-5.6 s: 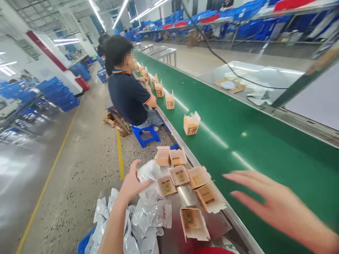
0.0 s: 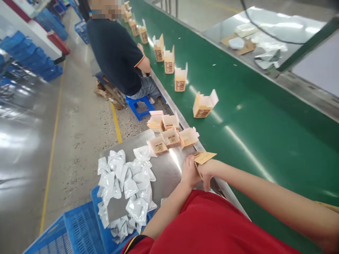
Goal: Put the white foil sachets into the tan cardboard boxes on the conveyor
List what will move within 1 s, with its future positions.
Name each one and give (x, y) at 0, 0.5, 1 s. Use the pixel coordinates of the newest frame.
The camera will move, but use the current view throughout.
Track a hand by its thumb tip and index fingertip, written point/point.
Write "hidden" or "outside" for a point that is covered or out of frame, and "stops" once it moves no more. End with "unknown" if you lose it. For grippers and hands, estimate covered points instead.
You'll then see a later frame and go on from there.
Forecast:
tan cardboard box: (202, 161) (211, 114) (211, 114)
left hand: (205, 173)/(197, 156) (148, 158)/(138, 154) (136, 153)/(130, 147)

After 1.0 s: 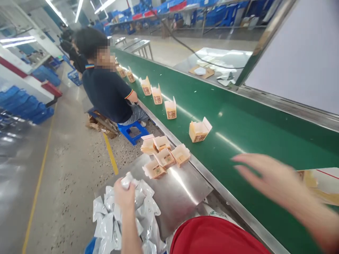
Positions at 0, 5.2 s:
left hand: (133, 183)/(127, 179) (159, 210)/(154, 199)
right hand: (224, 173)/(215, 167) (221, 179)/(216, 172)

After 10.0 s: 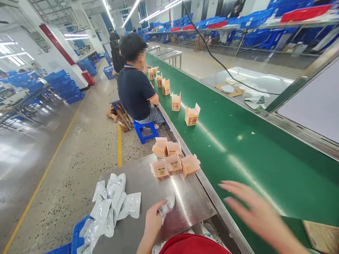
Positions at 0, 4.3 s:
left hand: (161, 213)/(169, 201) (101, 193)/(100, 188)
right hand: (229, 202)/(221, 189) (113, 199)/(110, 189)

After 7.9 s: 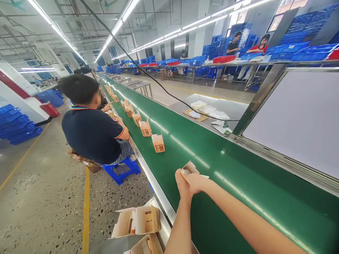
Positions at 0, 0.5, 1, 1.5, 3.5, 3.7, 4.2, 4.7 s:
tan cardboard box: (190, 171) (161, 163) (161, 163) (161, 163) hidden hidden hidden hidden
white foil sachet: hidden hidden outside outside outside outside (206, 185) (238, 215)

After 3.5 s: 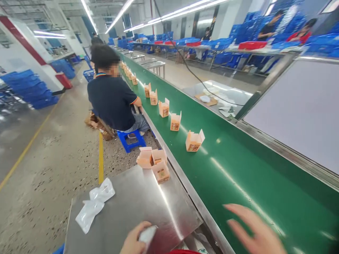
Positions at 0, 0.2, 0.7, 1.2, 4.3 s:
white foil sachet: (148, 236) (184, 216) (204, 139) (221, 154) hidden
left hand: (144, 246)/(151, 225) (192, 217)/(189, 213) (205, 153)/(192, 140) unknown
right hand: (222, 225)/(218, 207) (192, 226)/(182, 203) (214, 142)/(210, 138) (232, 155)/(231, 155) (220, 176)/(211, 168)

